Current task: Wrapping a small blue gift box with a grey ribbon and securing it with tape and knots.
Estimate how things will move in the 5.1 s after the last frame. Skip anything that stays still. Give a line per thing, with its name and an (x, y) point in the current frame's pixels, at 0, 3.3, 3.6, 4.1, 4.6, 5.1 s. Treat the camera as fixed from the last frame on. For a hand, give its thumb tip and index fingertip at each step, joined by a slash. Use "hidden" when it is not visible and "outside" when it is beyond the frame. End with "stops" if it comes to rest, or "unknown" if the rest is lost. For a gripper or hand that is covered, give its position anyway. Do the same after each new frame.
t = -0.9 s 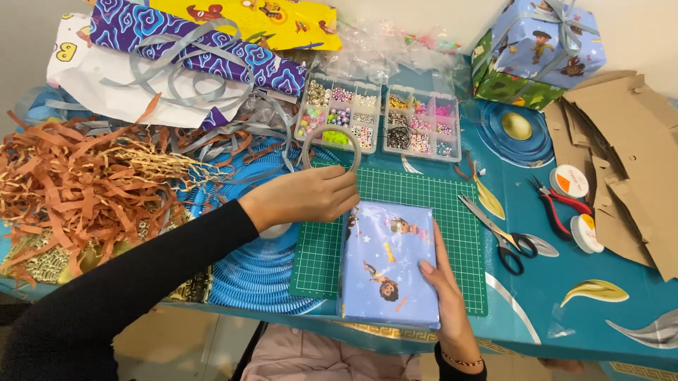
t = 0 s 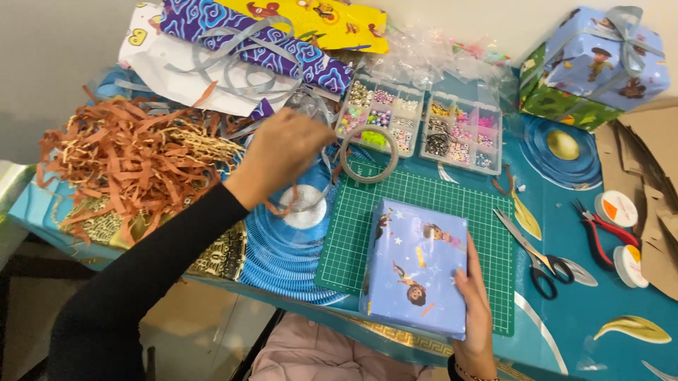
long grey ribbon: (235, 58) (434, 209) (418, 263) (424, 269) (415, 263) (414, 263)
left hand: (320, 133)/(332, 135) (294, 172)/(279, 199) (305, 246)/(282, 250) (367, 241)/(361, 240) (368, 253)/(359, 255) (364, 255)/(361, 257)

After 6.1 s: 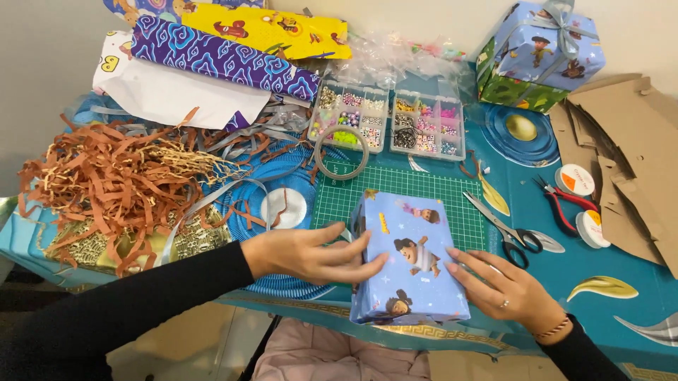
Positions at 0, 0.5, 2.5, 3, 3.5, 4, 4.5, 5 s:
long grey ribbon: (345, 235) (452, 275) (415, 163) (497, 111) (549, 78) (478, 143) (461, 137) (464, 126)
left hand: (359, 250)/(379, 254) (337, 270)/(339, 264) (444, 43)/(452, 42) unknown

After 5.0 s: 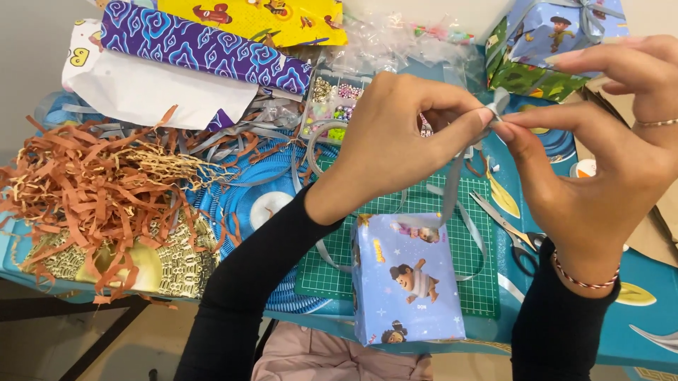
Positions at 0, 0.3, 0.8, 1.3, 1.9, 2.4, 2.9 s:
long grey ribbon: (477, 132) (481, 128) (498, 128) (451, 99) (469, 128) (485, 107) (481, 106)
left hand: (486, 113)/(480, 140) (470, 106)/(459, 136) (499, 106)/(486, 106) (450, 53)/(439, 90) (478, 91)/(465, 100) (443, 102)/(436, 103) (424, 84)/(435, 55)
right hand: (505, 101)/(511, 114) (509, 104)/(501, 120) (526, 116)/(534, 115) (468, 166)/(473, 164) (500, 100)/(498, 100) (522, 100)/(522, 91) (613, 87)/(536, 70)

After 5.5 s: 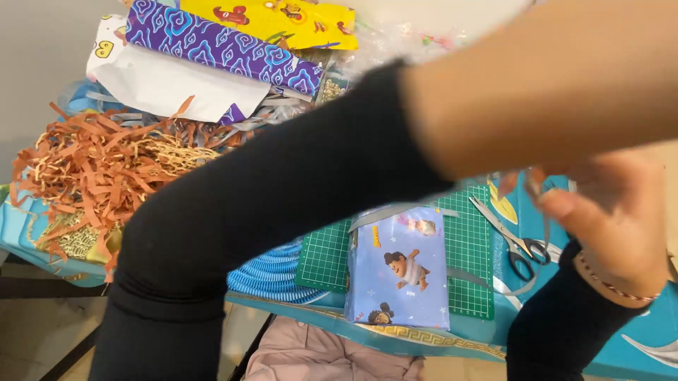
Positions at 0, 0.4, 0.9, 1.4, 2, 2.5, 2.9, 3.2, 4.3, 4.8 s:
long grey ribbon: (408, 207) (511, 182) (612, 171) (511, 176) (454, 197) (387, 261) (392, 263) (402, 253) (395, 247) (395, 247)
left hand: (337, 0)/(324, 21) (599, 1)/(552, 39) (530, 181)/(509, 194) (491, 174)/(495, 150) (423, 207)/(402, 183) (260, 197)/(255, 222) (215, 227)/(219, 249) (195, 207)/(188, 237) (360, 283)/(336, 228) (362, 285)/(342, 239)
right hand: (550, 189)/(547, 175) (566, 156)/(523, 151) (593, 157)/(581, 133) (570, 180)/(537, 189) (533, 222)/(507, 211) (559, 295)/(526, 302) (549, 287)/(525, 299) (587, 263)/(559, 276) (473, 298)/(462, 278) (464, 305)/(462, 279)

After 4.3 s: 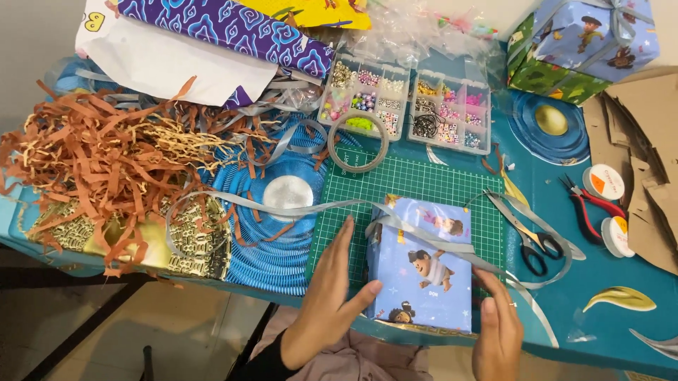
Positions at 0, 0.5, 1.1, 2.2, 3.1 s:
long grey ribbon: (422, 237) (422, 237) (422, 237) (410, 247) (420, 247)
left hand: (379, 280)/(350, 221) (380, 281)/(356, 232) (379, 288)/(356, 242) (345, 240)/(349, 232) (350, 264)/(362, 277)
right hand: (492, 295)/(477, 272) (482, 301)/(476, 273) (482, 305)/(473, 283) (509, 262)/(497, 270) (489, 251)/(481, 257)

